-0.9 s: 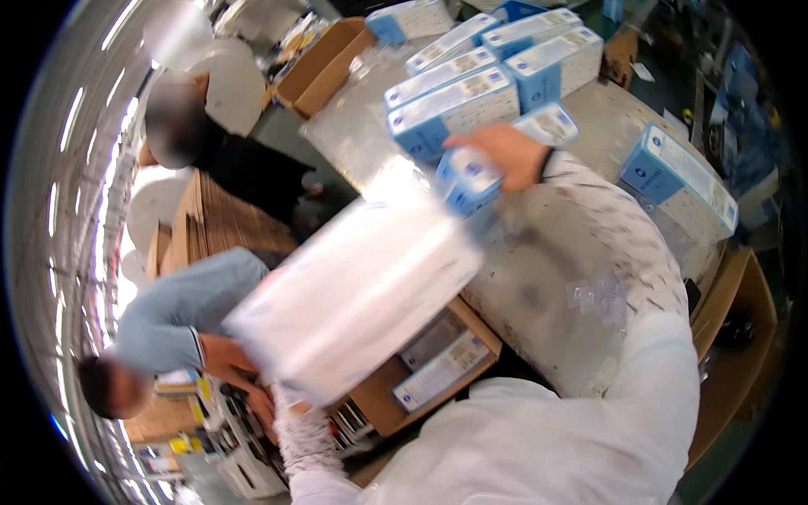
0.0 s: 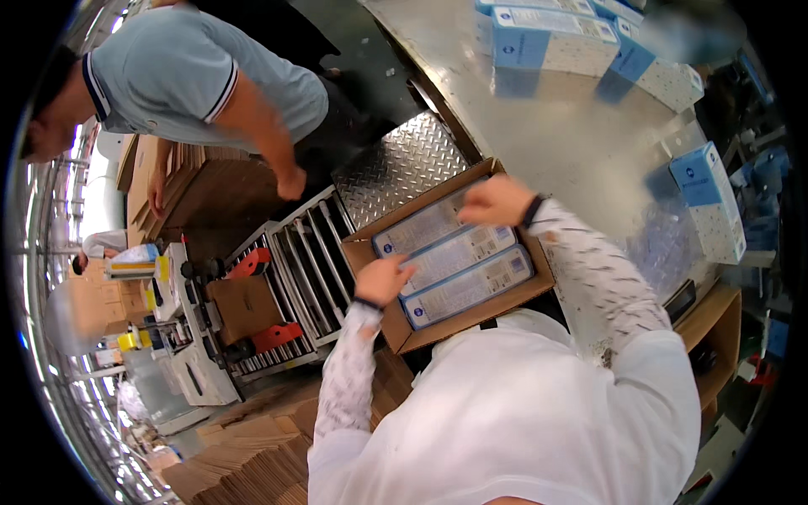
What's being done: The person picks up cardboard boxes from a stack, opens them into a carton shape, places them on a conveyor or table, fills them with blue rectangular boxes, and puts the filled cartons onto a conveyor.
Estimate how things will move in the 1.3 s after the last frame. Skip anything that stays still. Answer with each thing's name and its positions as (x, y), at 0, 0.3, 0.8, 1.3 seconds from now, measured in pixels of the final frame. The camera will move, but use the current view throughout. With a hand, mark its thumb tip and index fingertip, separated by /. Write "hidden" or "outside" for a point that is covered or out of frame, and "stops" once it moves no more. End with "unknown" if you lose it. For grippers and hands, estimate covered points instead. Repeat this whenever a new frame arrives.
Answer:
brown cardboard carton: (448, 258) (455, 256) (441, 259) (272, 280)
left hand: (406, 278)/(396, 258) (435, 337)/(438, 295) (420, 306)/(411, 297) (280, 273)/(264, 272)
right hand: (480, 223)/(487, 209) (489, 288)/(497, 266) (485, 231)/(478, 221) (300, 252)/(309, 243)

